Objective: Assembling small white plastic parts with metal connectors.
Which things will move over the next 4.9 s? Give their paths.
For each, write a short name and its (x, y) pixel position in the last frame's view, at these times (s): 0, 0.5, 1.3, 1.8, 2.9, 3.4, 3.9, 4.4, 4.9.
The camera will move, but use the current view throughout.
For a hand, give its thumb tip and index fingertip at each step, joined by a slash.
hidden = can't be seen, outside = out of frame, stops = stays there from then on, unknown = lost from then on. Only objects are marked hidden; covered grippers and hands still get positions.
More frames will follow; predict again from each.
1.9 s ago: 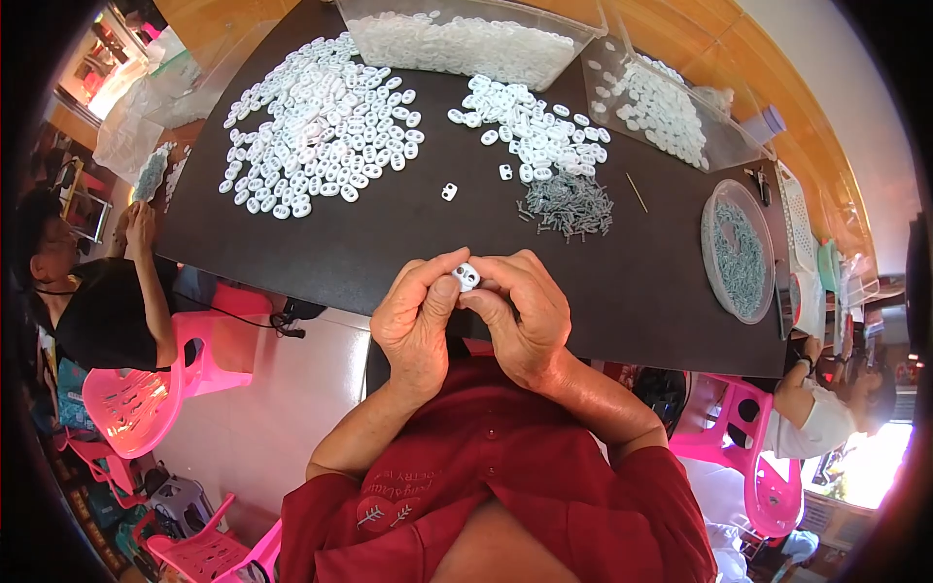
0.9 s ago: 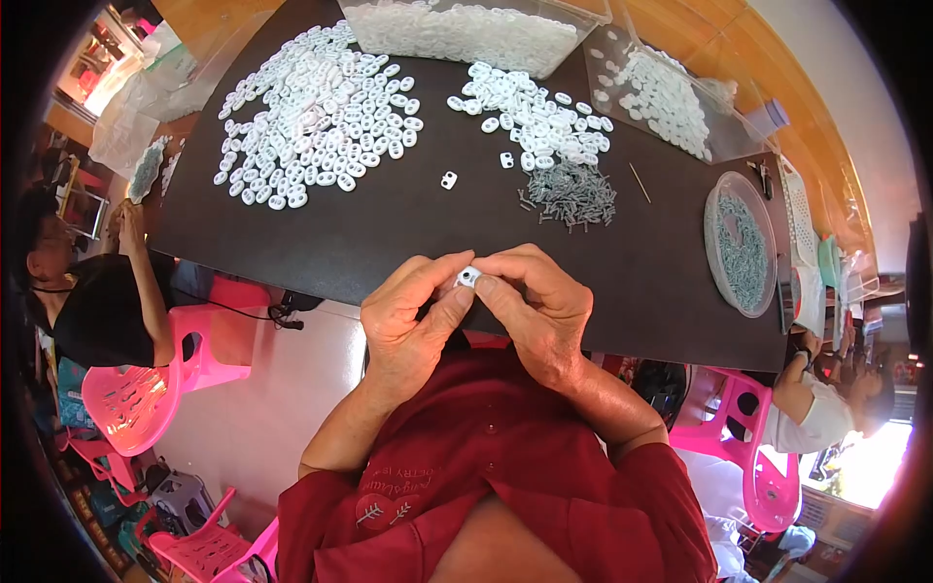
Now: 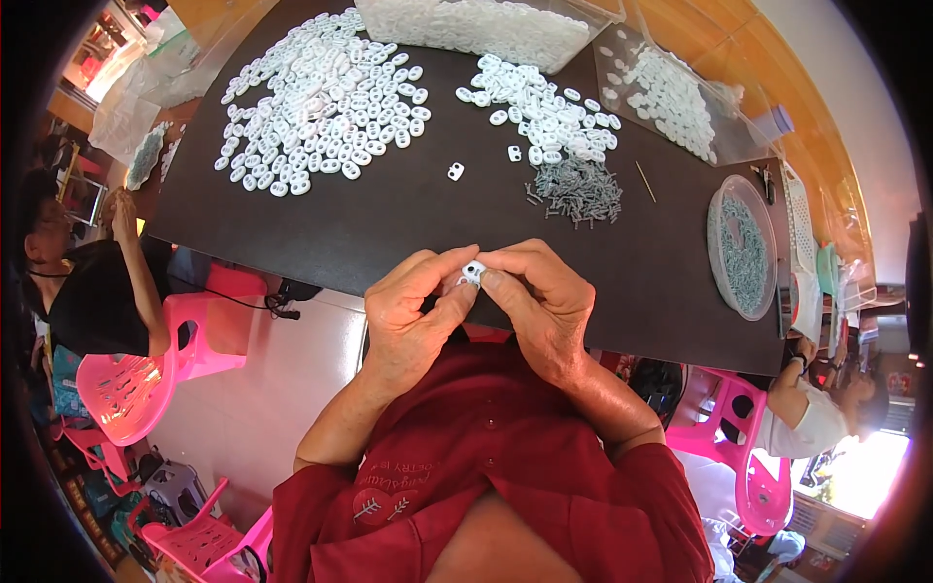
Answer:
white plastic cord lock assembly: (472, 273) (471, 273) (466, 272) (465, 273) (469, 274) (469, 278) (463, 277) (504, 253) hidden
left hand: (469, 290)/(473, 249) (471, 288)/(468, 249) (455, 276)/(459, 250) (454, 278)/(455, 251) (450, 277)/(458, 250) (450, 282)/(460, 260) (449, 277)/(458, 259) (459, 263)/(464, 234) (436, 180)/(436, 163)
right hand: (491, 276)/(486, 261) (489, 276)/(486, 263) (470, 295)/(477, 255) (469, 296)/(476, 258) (463, 285)/(477, 257) (468, 281)/(479, 260) (466, 280)/(473, 259) (513, 254)/(519, 240) (715, 50)/(716, 43)

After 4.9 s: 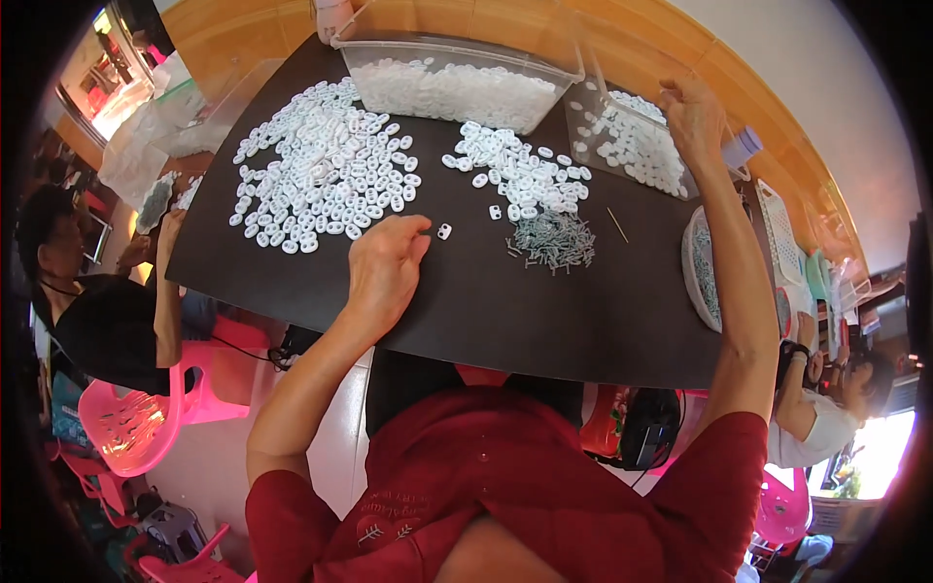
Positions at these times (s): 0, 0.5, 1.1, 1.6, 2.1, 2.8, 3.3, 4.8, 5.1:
small white two-hole insert: (445, 230) (452, 248) (461, 269) (466, 278) (480, 288) (518, 316) (528, 326) (481, 271) (461, 271)
small gray metal spring: hidden hidden hidden (501, 265) (492, 287) (516, 312) (525, 320) (486, 271) (471, 272)
left hand: (424, 242)/(423, 227) (439, 238)/(434, 234) (458, 275)/(455, 271) (464, 278)/(468, 276) (475, 287)/(479, 287) (505, 309)/(510, 307) (520, 319)/(522, 322) (473, 275)/(478, 261) (457, 275)/(462, 263)
right hand: (667, 90)/(667, 83) (584, 193)/(581, 179) (523, 266)/(520, 263) (513, 268)/(516, 269) (501, 292)/(500, 282) (526, 314)/(523, 302) (531, 324)/(527, 313) (528, 239)/(523, 227) (516, 202)/(499, 194)

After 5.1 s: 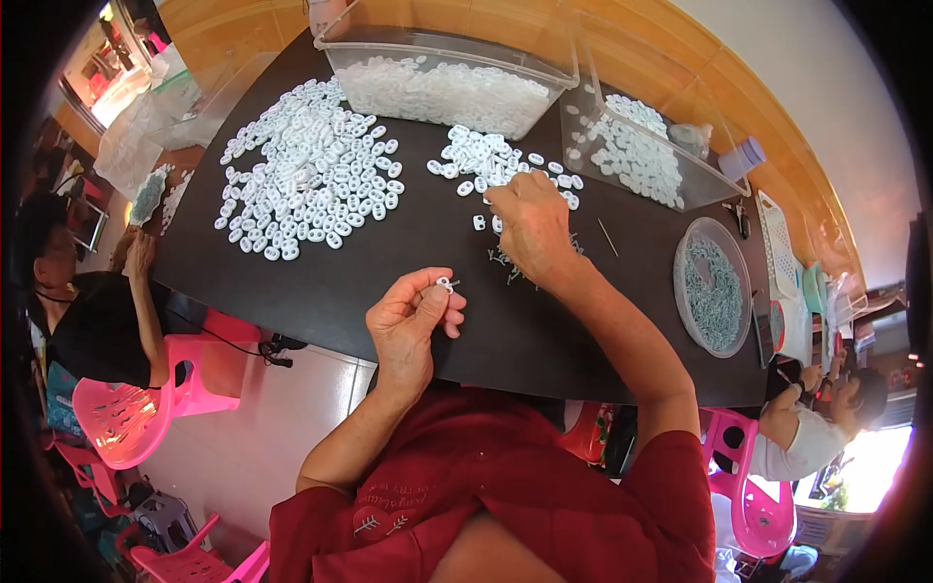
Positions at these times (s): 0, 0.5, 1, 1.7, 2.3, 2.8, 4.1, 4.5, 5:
small white two-hole insert: (443, 284) (445, 286) (445, 276) (456, 285) (454, 287) (459, 290) (462, 293) (468, 295) (470, 308)
white oval plastic shell: (465, 188) (470, 215) (476, 246) (472, 271) (467, 275) (467, 284) (467, 287) (468, 285) (470, 299)
left hand: (441, 285)/(447, 272) (440, 287)/(449, 275) (444, 278)/(450, 261) (457, 289)/(456, 263) (458, 291)/(457, 264) (461, 293)/(461, 267) (459, 294)/(464, 268) (449, 289)/(462, 267) (457, 304)/(461, 279)
right hand: (507, 209)/(489, 200) (481, 203)/(477, 198) (488, 242)/(473, 236) (485, 268)/(473, 262) (479, 270)/(469, 263) (479, 282)/(470, 277) (486, 293)/(476, 281) (479, 302)/(477, 274) (477, 318)/(476, 289)

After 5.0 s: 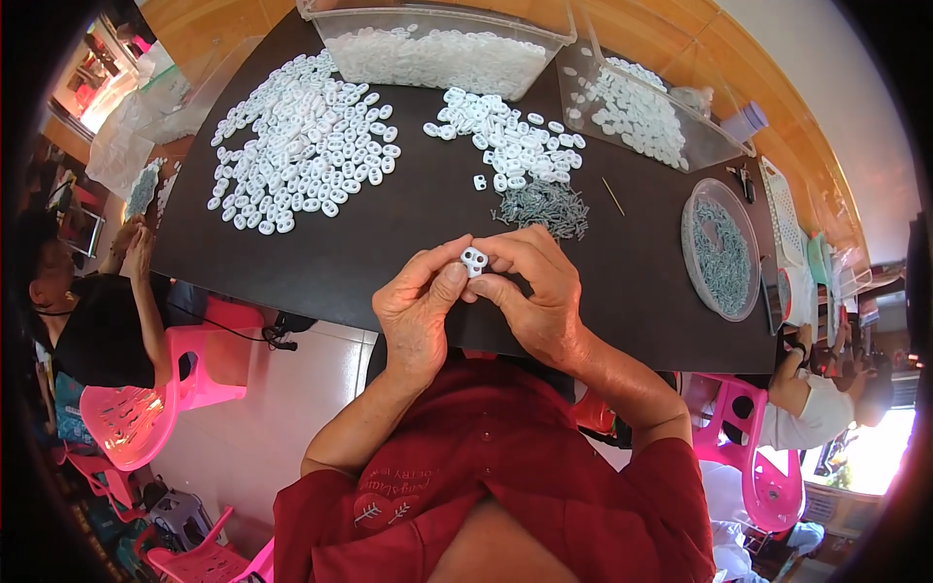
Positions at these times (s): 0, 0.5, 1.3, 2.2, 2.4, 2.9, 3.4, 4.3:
small white two-hole insert: (474, 270) (476, 279) (472, 279) (468, 275) (468, 275) (464, 274) (466, 279) (465, 300)
white oval plastic shell: (474, 258) (475, 266) (469, 265) (465, 264) (466, 265) (462, 265) (464, 270) (465, 295)
left hand: (460, 266)/(464, 239) (468, 277)/(469, 247) (460, 275)/(462, 246) (448, 268)/(454, 249) (450, 272)/(458, 251) (448, 270)/(455, 256) (447, 272)/(455, 251) (449, 304)/(458, 277)
right hand: (482, 281)/(479, 248) (491, 271)/(486, 258) (477, 291)/(476, 253) (466, 288)/(472, 255) (471, 285)/(475, 255) (466, 282)/(473, 253) (465, 282)/(473, 259) (465, 299)/(477, 279)

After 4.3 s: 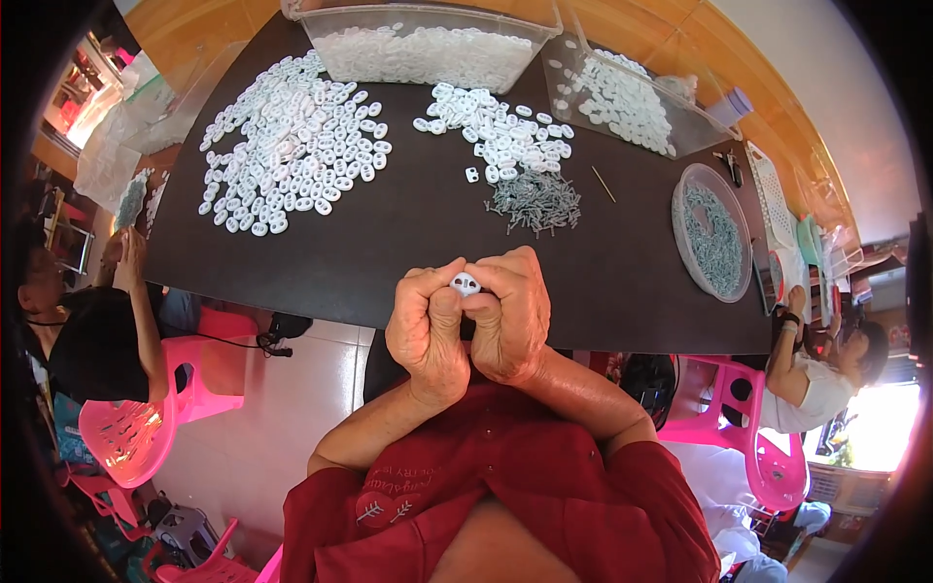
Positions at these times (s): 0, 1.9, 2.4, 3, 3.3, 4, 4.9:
small white two-hole insert: (471, 175) hidden (487, 213) (464, 227) (454, 230) (449, 228) (440, 223)
left hand: (450, 293)/(457, 266) (463, 178)/(459, 169) (482, 221)/(479, 220) (461, 234)/(465, 219) (455, 236)/(455, 224) (452, 237)/(449, 229) (445, 227)/(445, 223)
right hand: (465, 287)/(477, 266) (569, 166)/(564, 159) (496, 216)/(486, 219) (485, 187)/(477, 183) (450, 127)/(427, 113) (487, 169)/(482, 162) (476, 175)/(471, 163)

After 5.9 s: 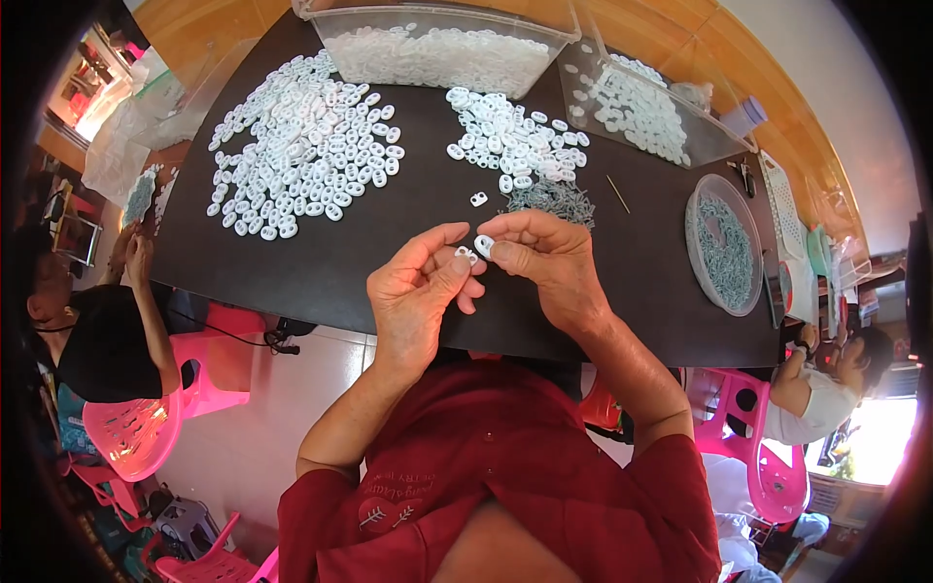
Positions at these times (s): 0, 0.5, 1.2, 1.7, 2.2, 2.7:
left hand: (462, 258)/(465, 230) (468, 267)/(467, 232) (451, 261)/(455, 247) (451, 258)/(456, 249) unknown
right hand: (497, 249)/(487, 232) (491, 255)/(482, 238) (494, 250)/(492, 240) (524, 223)/(520, 218) (517, 220)/(518, 223) (510, 220)/(510, 213)

